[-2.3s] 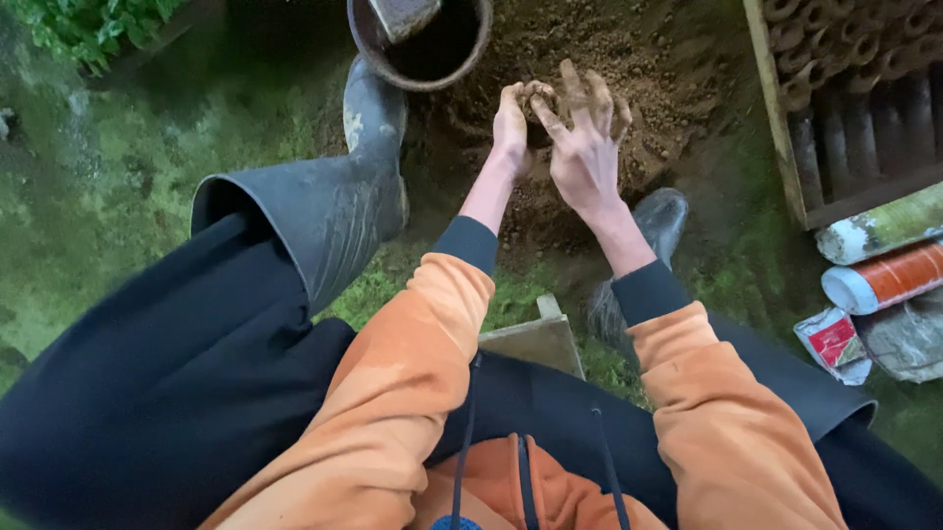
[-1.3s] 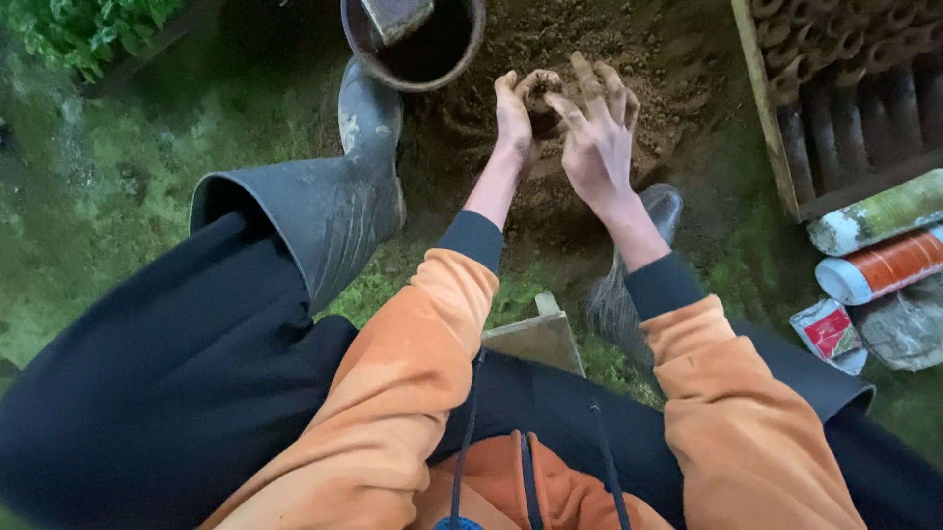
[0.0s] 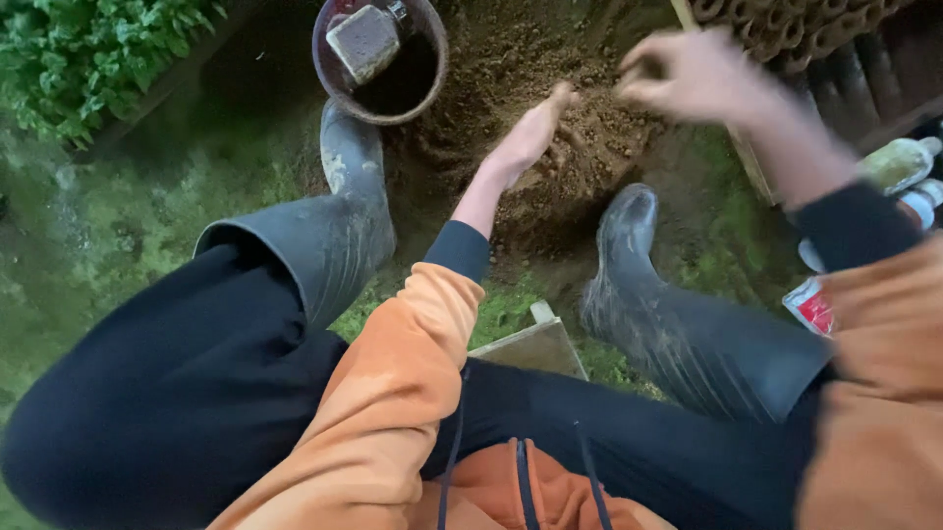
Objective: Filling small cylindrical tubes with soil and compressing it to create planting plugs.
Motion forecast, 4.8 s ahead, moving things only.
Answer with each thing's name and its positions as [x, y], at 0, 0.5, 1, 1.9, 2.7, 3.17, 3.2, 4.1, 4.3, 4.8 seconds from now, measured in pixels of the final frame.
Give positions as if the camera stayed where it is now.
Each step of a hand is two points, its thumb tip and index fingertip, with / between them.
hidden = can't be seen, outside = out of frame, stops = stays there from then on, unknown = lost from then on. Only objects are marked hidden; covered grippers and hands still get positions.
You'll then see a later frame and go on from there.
soil-filled planting tube: [648, 71] [844, 109] [627, 131] [777, 76] [789, 69] hidden hidden hidden hidden hidden
left hand: [559, 84]/[581, 95] [566, 105]/[561, 108] [487, 123]/[483, 105] [482, 143]/[468, 109] [534, 55]/[525, 22] [519, 117]/[519, 101] [512, 123]/[511, 107] [438, 156]/[442, 151] [418, 157]/[424, 151] [448, 145]/[448, 151]
right hand: [620, 96]/[621, 80] [810, 100]/[814, 92] [612, 132]/[620, 112] [761, 76]/[790, 60] [785, 72]/[786, 66] [786, 102]/[823, 74] [764, 110]/[794, 84] [474, 108]/[463, 93] [417, 91]/[407, 84] [394, 98]/[396, 104]

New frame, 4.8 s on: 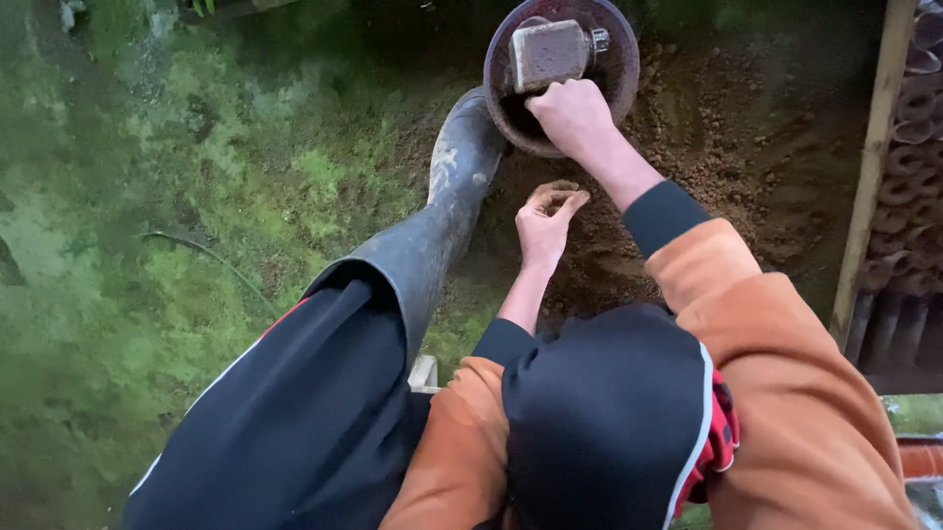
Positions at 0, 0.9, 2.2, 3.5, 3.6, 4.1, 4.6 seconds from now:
muddy plastic tube sleeve: hidden [575, 115] [840, 254] [743, 248] [748, 254] [780, 277] [786, 259]
left hand: [584, 193]/[580, 199] [574, 141]/[555, 120] [835, 273]/[818, 255] [734, 232]/[722, 243] [739, 246]/[731, 252] [756, 286]/[762, 277] [787, 262]/[771, 261]
right hand: [547, 108]/[545, 115] [589, 123]/[589, 110] [852, 251]/[841, 264] [750, 266]/[784, 245] [745, 266]/[791, 239] [811, 283]/[797, 277] [810, 271]/[827, 258]

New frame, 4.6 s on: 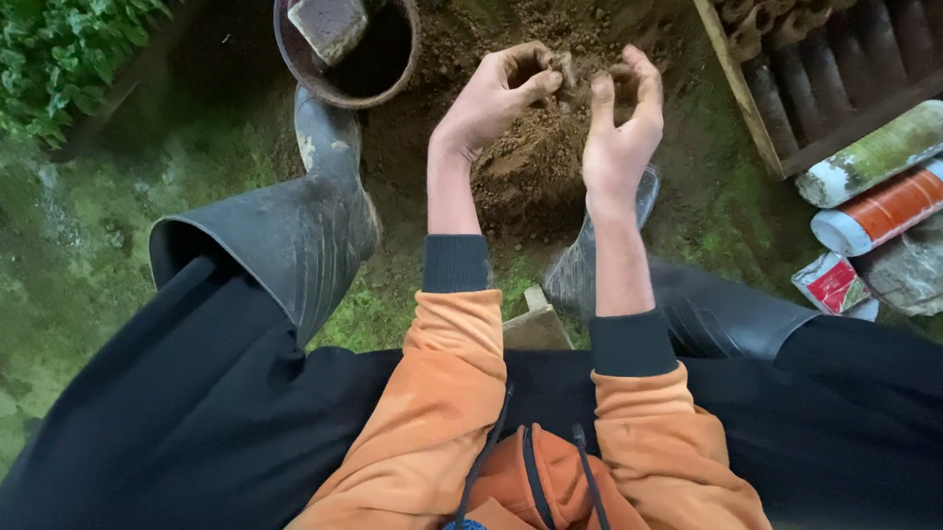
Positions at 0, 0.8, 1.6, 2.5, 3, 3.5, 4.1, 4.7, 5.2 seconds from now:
left hand: [564, 75]/[560, 84] [552, 70]/[550, 82] [548, 67]/[541, 81] [542, 55]/[545, 54] [541, 69]/[542, 54] [548, 54]/[548, 32] [569, 78]/[564, 33] [558, 61]/[562, 31] [551, 48]/[552, 24]
right hand: [600, 72]/[616, 54] [562, 85]/[557, 88] [582, 76]/[574, 85] [589, 73]/[600, 44] [587, 68]/[580, 76] [571, 73]/[565, 79] [589, 76]/[577, 90] [566, 79]/[570, 77] [588, 69]/[583, 67]

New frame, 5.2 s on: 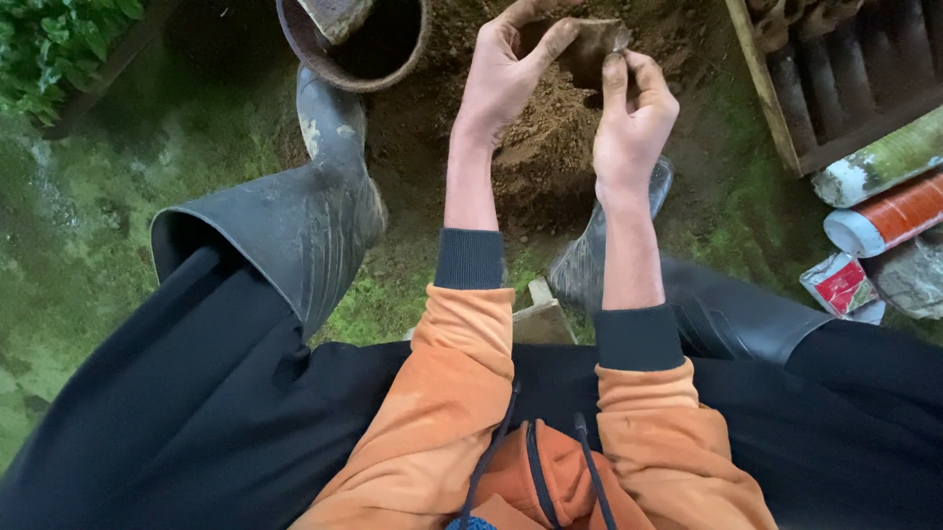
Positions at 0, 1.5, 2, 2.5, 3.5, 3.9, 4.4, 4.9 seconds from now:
muddy plastic tube sleeve: [592, 47] hidden [496, 134] [514, 131] [483, 149] [488, 133] [484, 142] [457, 155]
right hand: [612, 54]/[607, 52] [488, 150]/[478, 120] [519, 104]/[509, 91] [531, 136]/[507, 104] [510, 145]/[492, 121] [501, 139]/[476, 110] [516, 109]/[468, 83] [487, 148]/[465, 112]

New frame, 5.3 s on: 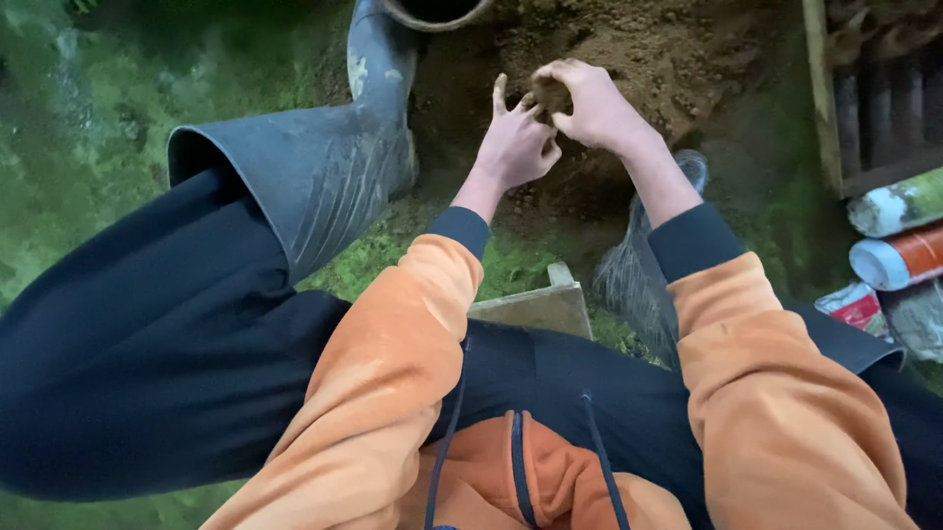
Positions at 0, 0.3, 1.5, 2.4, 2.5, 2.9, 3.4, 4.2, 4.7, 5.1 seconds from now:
muddy plastic tube sleeve: [545, 109] [552, 117] [533, 100] [535, 108] [534, 102] [533, 113] [506, 95] [528, 85] [557, 82] [549, 80]
left hand: [554, 142]/[547, 141] [567, 138]/[565, 129] [539, 134]/[530, 133] [548, 132]/[541, 122] [519, 103]/[518, 106] [503, 79]/[536, 92] [475, 61]/[520, 78] [504, 47]/[533, 62] [549, 45]/[571, 60] [561, 46]/[552, 76]
right hand: [562, 111]/[537, 79] [582, 125]/[536, 74] [544, 93]/[530, 79] [560, 116]/[525, 63] [550, 104]/[537, 66] [544, 101]/[543, 59] [554, 27]/outside [539, 76]/[532, 46] [559, 93]/[554, 72] [564, 76]/[566, 63]

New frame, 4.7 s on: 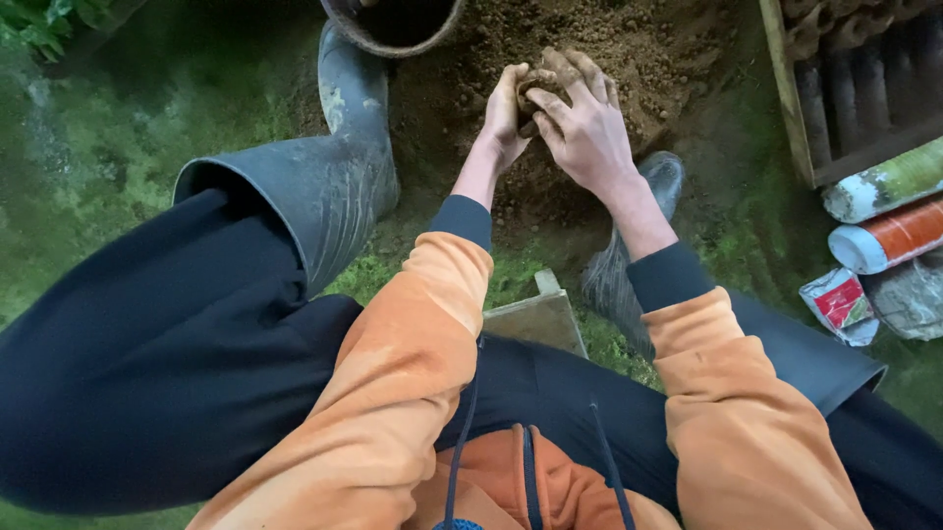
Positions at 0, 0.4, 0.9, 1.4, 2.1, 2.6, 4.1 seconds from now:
muddy plastic tube sleeve: [533, 100] [526, 99] [519, 95] [476, 101] [516, 93] stops
left hand: [523, 64]/[546, 76] [534, 65]/[528, 95] [519, 60]/[523, 80] [470, 72]/[485, 75] [508, 64]/[522, 70] [513, 60]/[537, 61] [512, 62]/[534, 68]
right hand: [537, 112]/[529, 93] [539, 95]/[540, 82] [545, 85]/[520, 66] [529, 125]/[524, 81] [516, 102]/[525, 59] [515, 105]/[510, 66] [516, 116]/[514, 69]

